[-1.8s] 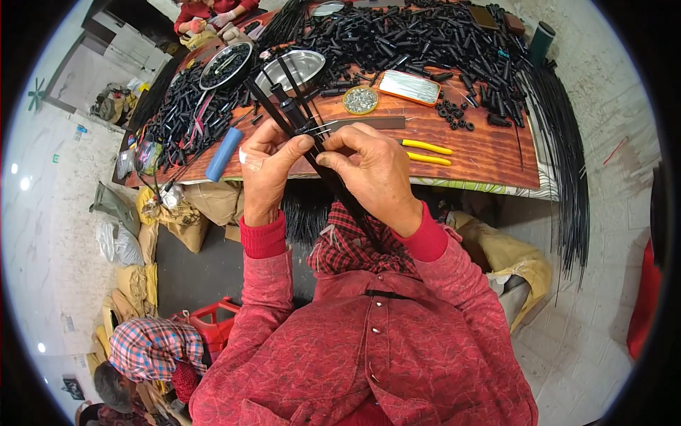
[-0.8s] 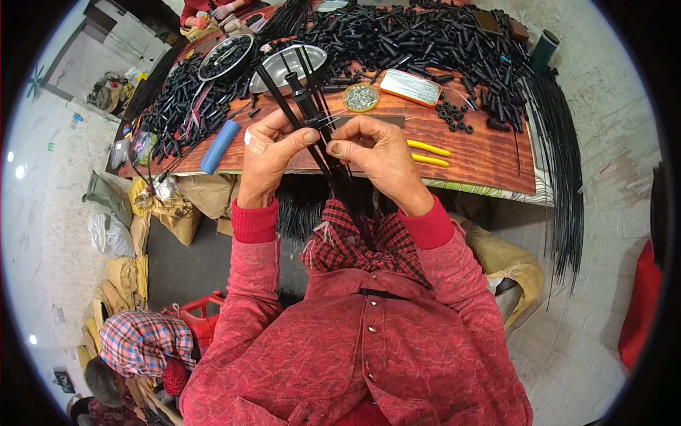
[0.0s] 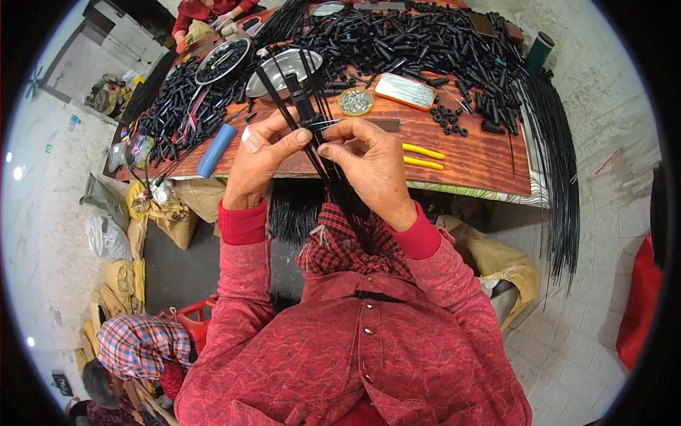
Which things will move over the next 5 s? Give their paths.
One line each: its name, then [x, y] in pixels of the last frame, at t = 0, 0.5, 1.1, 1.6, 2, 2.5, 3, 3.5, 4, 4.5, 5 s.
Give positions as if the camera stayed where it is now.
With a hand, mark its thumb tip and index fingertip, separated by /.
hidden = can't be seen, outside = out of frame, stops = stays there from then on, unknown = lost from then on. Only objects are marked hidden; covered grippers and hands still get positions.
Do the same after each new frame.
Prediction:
left hand: [306, 134]/[312, 111] [302, 141]/[308, 123] [308, 147]/[312, 122] [310, 142]/[310, 118] [306, 139]/[307, 117] [309, 141]/[306, 111] [313, 141]/[310, 108] [317, 141]/[313, 108] [320, 142]/[316, 111] [325, 141]/[324, 113] [324, 148]/[323, 113]
right hand: [325, 149]/[330, 137] [322, 156]/[331, 139] [324, 158]/[333, 144] [324, 156]/[326, 148] [321, 154]/[324, 149] [322, 152]/[326, 144] [325, 152]/[328, 146] [332, 148]/[336, 143] [331, 149]/[333, 146] [335, 150]/[342, 150] [331, 152]/[347, 146]

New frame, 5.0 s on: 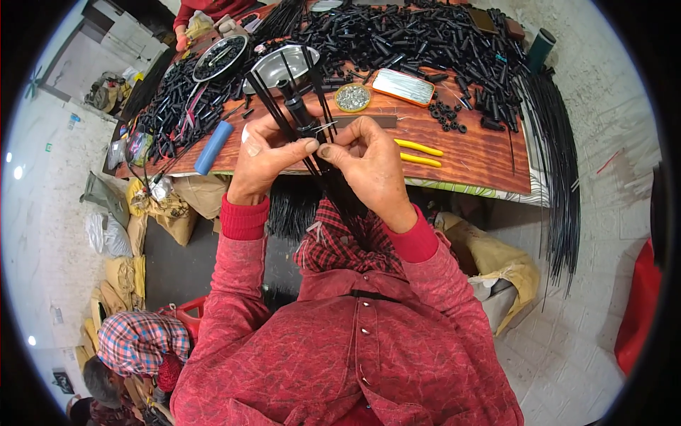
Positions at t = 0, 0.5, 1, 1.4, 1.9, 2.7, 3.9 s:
black umbrella rib frame with wired hub: [315, 144] [299, 145] [299, 148] [302, 149] [299, 154] [312, 139] [311, 155]
left hand: [317, 145]/[316, 110] [292, 143]/[292, 108] [294, 145]/[285, 93] [297, 147]/[285, 93] [292, 154]/[299, 126] [316, 133]/[317, 109] [313, 153]/[314, 125]
right hand: [326, 149]/[342, 143] [313, 156]/[331, 146] [327, 134]/[329, 138] [327, 134]/[323, 135] [316, 145]/[318, 138] [331, 125]/[337, 120] [417, 154]/[425, 139]

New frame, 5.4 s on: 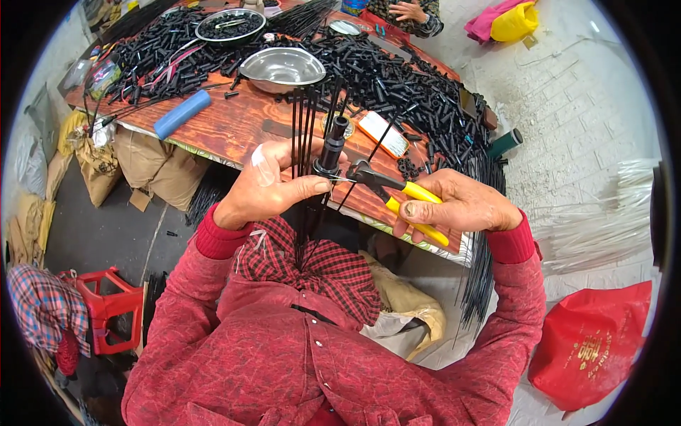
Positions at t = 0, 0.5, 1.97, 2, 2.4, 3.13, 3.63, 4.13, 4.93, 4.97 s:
yellow-handled cutting pliers: [400, 197] [403, 200] [380, 170] [380, 170] [372, 185] [390, 211] [387, 209] [389, 207] [375, 206] [372, 206]
right hand: [404, 211]/[396, 221] [407, 209]/[399, 225] [362, 191]/[347, 173] [362, 191]/[347, 172] [356, 204]/[336, 192] [390, 223]/[380, 239] [387, 220]/[380, 239] [393, 213]/[389, 238] [369, 213]/[374, 242] [366, 214]/[370, 243]

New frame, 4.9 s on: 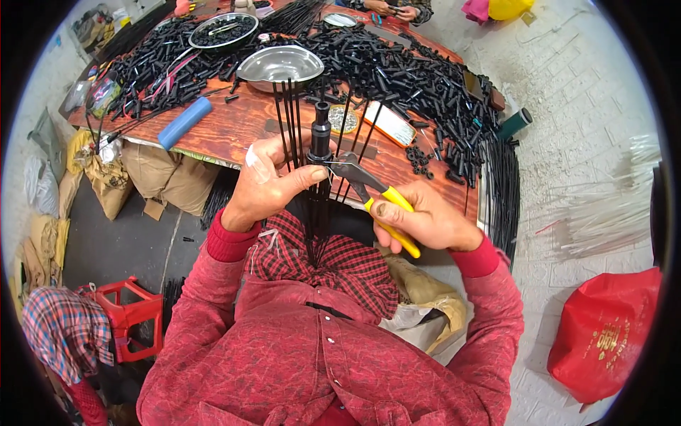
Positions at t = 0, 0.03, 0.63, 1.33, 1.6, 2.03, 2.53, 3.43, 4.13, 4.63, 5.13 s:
black umbrella rib frame with wired hub: [319, 174] [318, 173] [314, 171] [308, 163] [307, 165] [320, 168] [313, 181] [304, 167] [310, 165] [308, 164] [312, 169]
yellow-handled cutting pliers: [380, 199] [377, 199] [345, 200] [357, 195] [403, 186] [417, 188] stops
left hand: [326, 173]/[328, 144] [326, 172]/[328, 143] [318, 171]/[321, 141] [314, 156]/[313, 133] [313, 157]/[311, 135] [323, 166]/[322, 137] [305, 183]/[309, 151] [301, 169]/[301, 137] [308, 164]/[308, 134] [309, 166]/[308, 139] [314, 173]/[312, 141]
right hand: [374, 207]/[382, 236] [372, 207]/[379, 237] [336, 209]/[334, 220] [350, 204]/[349, 203] [393, 194]/[407, 191] [370, 189]/[374, 177] [336, 142]/[347, 132] [317, 173]/[319, 157] [322, 170]/[324, 160] stops

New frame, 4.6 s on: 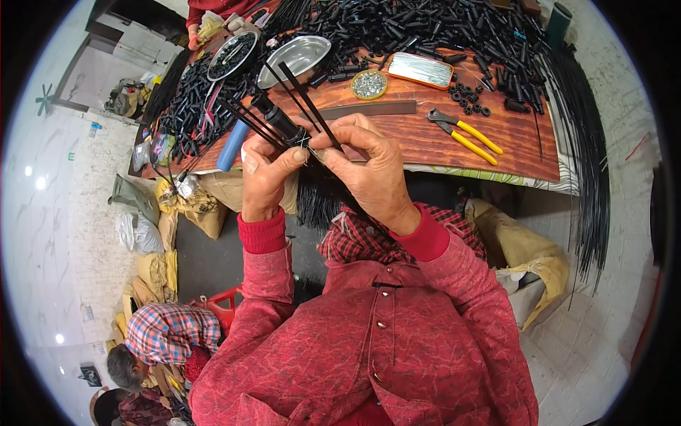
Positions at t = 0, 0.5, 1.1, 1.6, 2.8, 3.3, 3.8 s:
black umbrella rib frame with wired hub: [310, 150] [312, 154] [312, 167] [312, 171] [314, 170] [320, 154] [324, 154]
left hand: [307, 153]/[304, 126] [312, 158]/[307, 128] [307, 172]/[305, 134] [307, 177]/[309, 141] [309, 175]/[310, 144] [321, 158]/[317, 130] [326, 158]/[321, 128]
right hand: [325, 155]/[316, 144] [326, 157]/[319, 145] [317, 170]/[314, 158] [320, 164]/[321, 162] [318, 157]/[306, 149] [325, 143]/[320, 134] [327, 143]/[335, 145]

